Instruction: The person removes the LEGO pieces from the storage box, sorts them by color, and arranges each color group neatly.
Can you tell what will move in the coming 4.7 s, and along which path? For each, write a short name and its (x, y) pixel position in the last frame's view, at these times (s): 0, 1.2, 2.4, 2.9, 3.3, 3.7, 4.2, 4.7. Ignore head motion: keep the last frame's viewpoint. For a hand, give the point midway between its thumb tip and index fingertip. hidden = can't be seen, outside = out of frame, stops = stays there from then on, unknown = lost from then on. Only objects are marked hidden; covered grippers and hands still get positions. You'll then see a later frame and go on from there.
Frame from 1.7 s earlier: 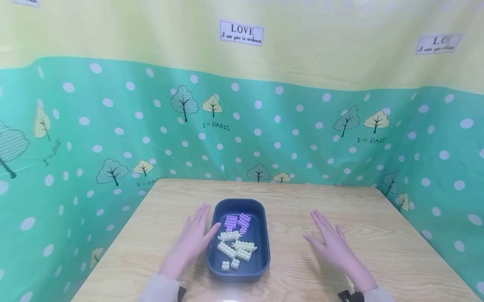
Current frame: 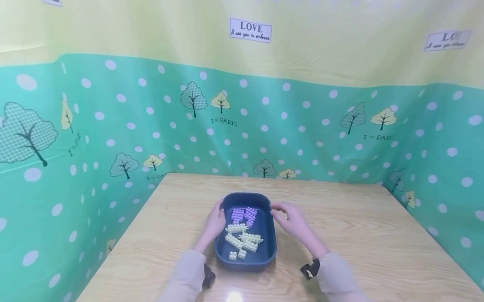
small square purple brick: (249, 224) (249, 224) (249, 224) (248, 224) (248, 223) (248, 223) (247, 214) (256, 203)
right hand: (269, 210) (242, 215) (248, 223) (245, 224) (245, 226) (245, 226) (242, 214) (252, 205)

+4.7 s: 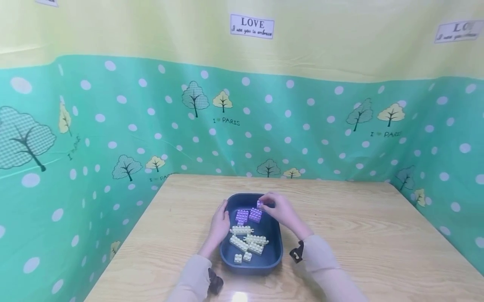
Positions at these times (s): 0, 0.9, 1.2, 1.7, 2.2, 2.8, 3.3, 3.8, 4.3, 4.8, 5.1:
small square purple brick: (260, 204) (284, 204) (289, 208) (291, 215) stops
right hand: (256, 206) (281, 205) (286, 209) (288, 217) (286, 221) (284, 216) (267, 205) (253, 215) (251, 219) (253, 222) (254, 223)

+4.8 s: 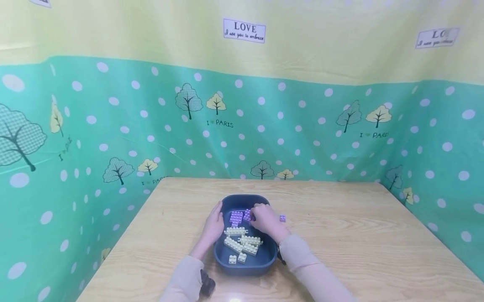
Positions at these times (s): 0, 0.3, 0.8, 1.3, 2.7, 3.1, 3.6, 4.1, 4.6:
long purple brick: (247, 218) (247, 218) (248, 218) (246, 216) (281, 203) (294, 211) (296, 215) stops
right hand: (248, 222) (248, 223) (248, 222) (247, 217) (282, 205) (295, 212) (298, 218) stops

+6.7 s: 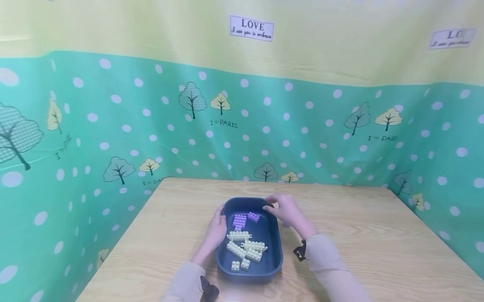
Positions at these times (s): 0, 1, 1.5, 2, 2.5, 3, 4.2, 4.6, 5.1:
long purple brick: (253, 216) (253, 216) (252, 216) (252, 216) (252, 217) (253, 217) (248, 210) (251, 209) (261, 207)
right hand: (262, 206) (250, 213) (249, 216) (250, 218) (252, 220) (251, 221) (247, 212) (250, 210) (260, 208)

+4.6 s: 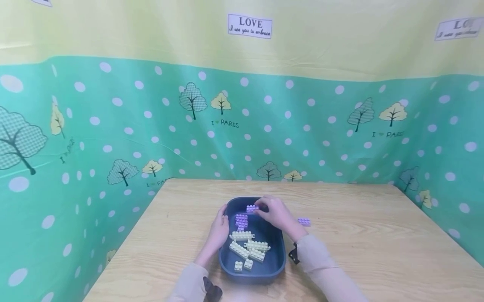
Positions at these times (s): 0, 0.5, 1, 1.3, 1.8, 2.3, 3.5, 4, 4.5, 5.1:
long purple brick: (253, 209) (263, 206) (274, 204) (281, 203) (293, 203) (305, 207) (319, 216) (321, 219) stops
right hand: (252, 210) (262, 207) (274, 206) (281, 204) (293, 202) (306, 208) (322, 218) (323, 222) stops

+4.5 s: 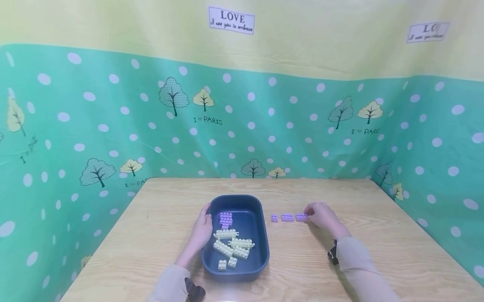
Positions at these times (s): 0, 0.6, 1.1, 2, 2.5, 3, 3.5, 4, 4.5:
right hand: (303, 220) (303, 219) (299, 204) (262, 200) (243, 206) (231, 212) (229, 218) (228, 223) (231, 229)

